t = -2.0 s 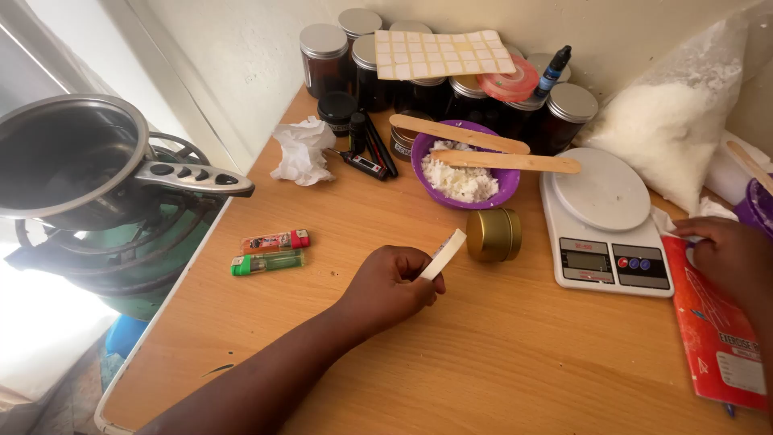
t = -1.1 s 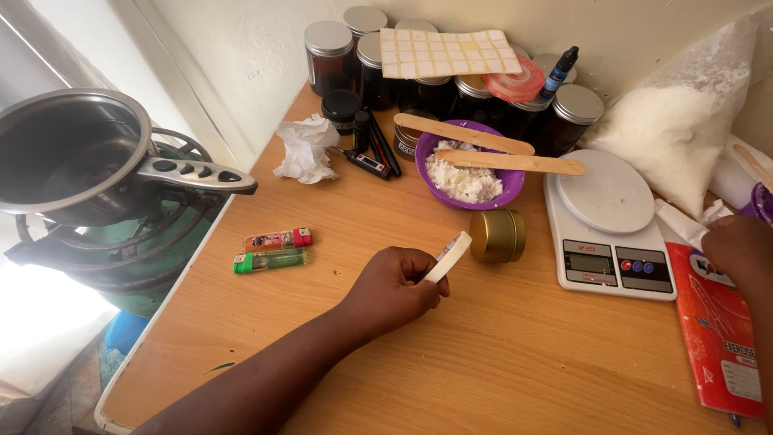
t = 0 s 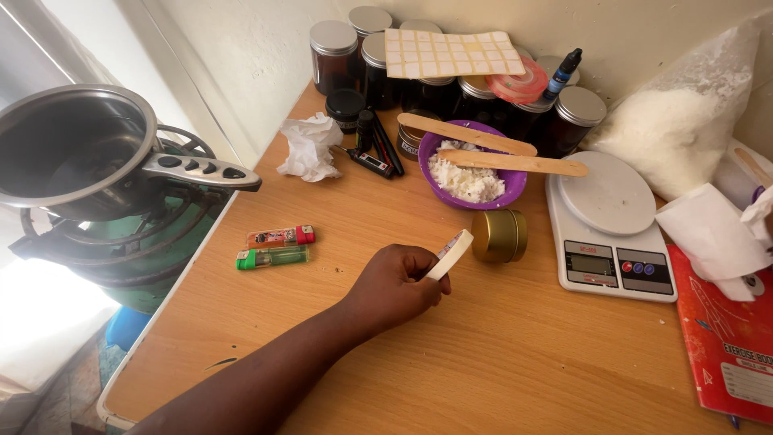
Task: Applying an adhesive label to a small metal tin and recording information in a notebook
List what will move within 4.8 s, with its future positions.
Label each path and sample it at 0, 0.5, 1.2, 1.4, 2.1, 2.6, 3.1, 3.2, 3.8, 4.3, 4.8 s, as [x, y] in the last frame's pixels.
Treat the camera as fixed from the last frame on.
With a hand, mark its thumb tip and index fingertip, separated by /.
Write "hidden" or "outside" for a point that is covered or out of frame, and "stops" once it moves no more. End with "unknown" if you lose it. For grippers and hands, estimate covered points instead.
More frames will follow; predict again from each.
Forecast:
flat white paper napkin: hidden hidden [673, 244] [674, 235] [662, 247] [653, 255] [667, 255] [653, 256] [660, 262] [649, 256] [676, 218]

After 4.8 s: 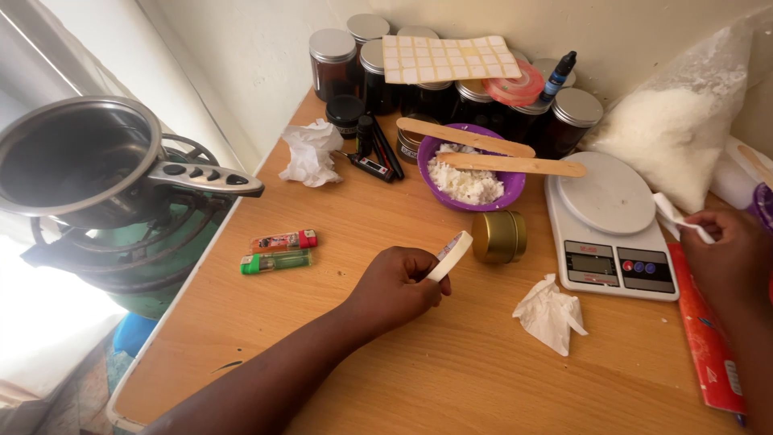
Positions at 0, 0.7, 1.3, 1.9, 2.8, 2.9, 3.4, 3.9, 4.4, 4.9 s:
white tape roll: [451, 256] [452, 256] [451, 257] [450, 257] [452, 259] [452, 259] [450, 275] [449, 267] [459, 272] [448, 255]
crumpled white tissue: [550, 314] [550, 314] [550, 314] [550, 314] [552, 292] [543, 240] [315, 130] [319, 165] stops
left hand: [434, 288]/[447, 295] [434, 290]/[448, 296] [436, 288]/[448, 296] [433, 288]/[446, 296] [435, 290]/[447, 299] [434, 291]/[447, 302] [434, 308]/[420, 313] [429, 303]/[447, 309] [451, 298]/[479, 282] [441, 277]/[458, 287]
right hand: [685, 226]/[690, 219] [686, 243]/[674, 229] [674, 240]/[670, 239] [666, 231]/[661, 205] [560, 287]/[539, 287] [548, 239]/[535, 235] [331, 156]/[309, 134] [376, 141]/[351, 127] [477, 259]/[456, 234] [461, 255]/[451, 228]

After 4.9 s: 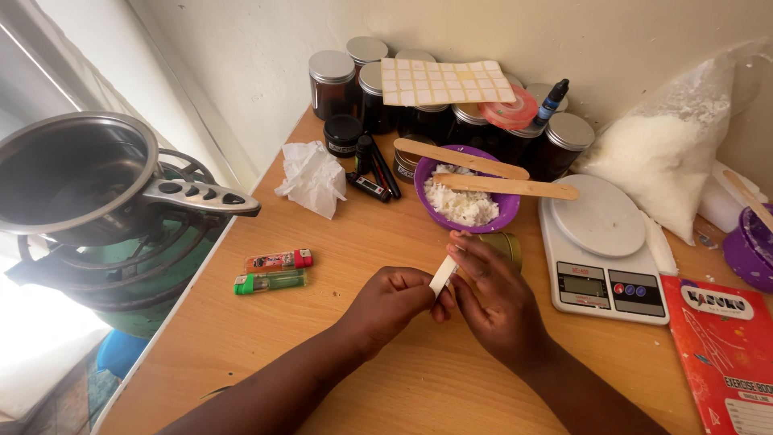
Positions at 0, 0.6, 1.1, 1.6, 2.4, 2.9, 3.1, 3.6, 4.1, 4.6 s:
white tape roll: [443, 275] [446, 278] [458, 297] [449, 287] stops
left hand: [435, 297]/[452, 307] [437, 304]/[450, 310] [443, 319]/[477, 322] [446, 316]/[448, 322] [444, 311]/[449, 316] [439, 310]/[449, 314] [436, 309]/[453, 312] [447, 311]/[453, 314] stops
right hand: [456, 277]/[446, 250] [464, 277]/[454, 249] [467, 274]/[464, 244] [468, 268]/[451, 253] [472, 263]/[457, 255] [468, 265]/[455, 257] stops

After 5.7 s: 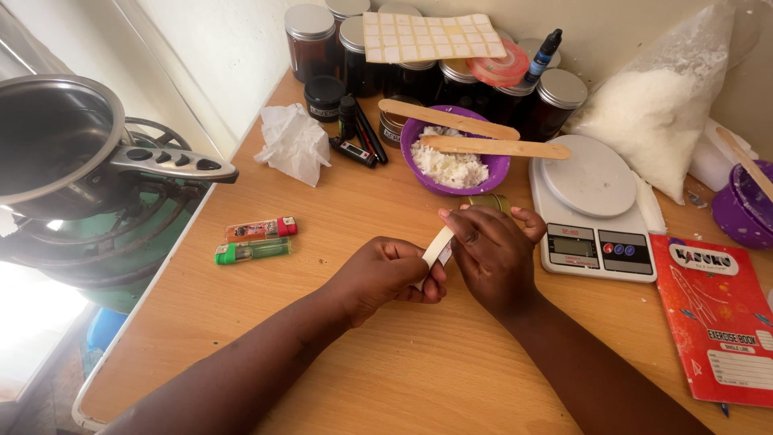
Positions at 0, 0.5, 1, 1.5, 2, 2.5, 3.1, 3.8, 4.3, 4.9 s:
white tape roll: [437, 250] [434, 253] [438, 250] [437, 248] [450, 246] [420, 231] [429, 239] [417, 234] [409, 225] [418, 229]
left hand: [428, 273]/[443, 279] [424, 270]/[445, 274] [426, 270]/[447, 269] [430, 277]/[442, 277] [446, 284]/[462, 263] [434, 269]/[443, 237] [432, 275]/[446, 246] [426, 270]/[442, 238] [423, 260]/[432, 231] [432, 267]/[443, 250]
right hand: [453, 229]/[443, 221] [455, 229]/[443, 216] [460, 225]/[447, 214] [453, 229]/[443, 220] [467, 221]/[458, 196] [441, 251]/[440, 242] [446, 253]/[451, 254] [442, 253]/[444, 252] [444, 254]/[447, 248] [445, 256]/[451, 258]

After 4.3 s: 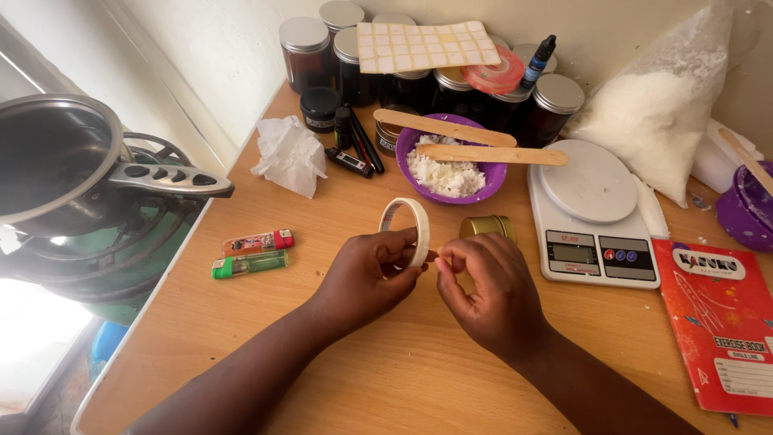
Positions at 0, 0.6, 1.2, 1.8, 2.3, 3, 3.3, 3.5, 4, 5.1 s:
white tape roll: [405, 234] [413, 239] [412, 239] [415, 242] [402, 251] [405, 252] [405, 251] [404, 249] [405, 249] [407, 260]
left hand: [419, 270]/[428, 239] [428, 277]/[439, 259] [424, 272]/[434, 238] [425, 266]/[425, 276] [407, 255]/[413, 268] [421, 262]/[429, 255] [418, 260]/[427, 252] [419, 261]/[427, 251] [416, 256]/[428, 250] [418, 274]/[424, 270]
right hand: [438, 264]/[442, 258] [440, 266]/[446, 268] [435, 261]/[441, 248] [448, 263]/[448, 271] [475, 246]/[463, 244] [438, 266]/[437, 272] [440, 266]/[437, 272] [441, 264]/[437, 272] [451, 251]/[439, 252] [432, 274]/[431, 274]

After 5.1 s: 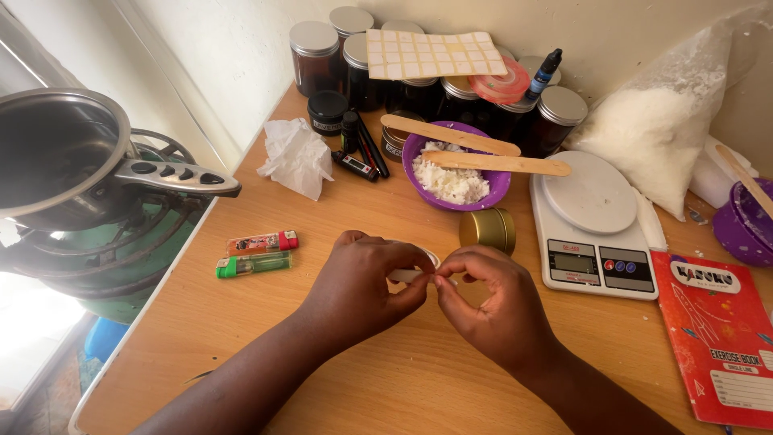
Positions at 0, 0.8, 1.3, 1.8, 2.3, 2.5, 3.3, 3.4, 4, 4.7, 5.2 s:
white tape roll: [413, 266] [411, 276] [413, 289] [406, 284] [410, 307] [407, 292] [418, 290] [411, 290] [406, 248] [401, 204] [387, 224]
small piece of white tape: hidden hidden hidden hidden hidden hidden [449, 289] [446, 291] [420, 304] [407, 301] [412, 290]
left hand: [424, 279]/[429, 276] [425, 288]/[425, 284] [427, 293]/[431, 285] [420, 288]/[411, 296] [424, 285]/[425, 287] [419, 289]/[425, 282] [431, 292]/[422, 304] [430, 297]/[418, 306] [421, 288]/[405, 304] [398, 235]/[404, 218] [395, 248]/[392, 226]
right hand: [438, 280]/[436, 280] [435, 289]/[437, 292] [439, 292]/[444, 296] [430, 284]/[433, 287] [432, 287]/[434, 286] [435, 281]/[436, 284] [437, 291]/[442, 297] [435, 294]/[440, 298] [433, 297]/[434, 290] [413, 304]/[407, 304] [418, 291]/[411, 290]

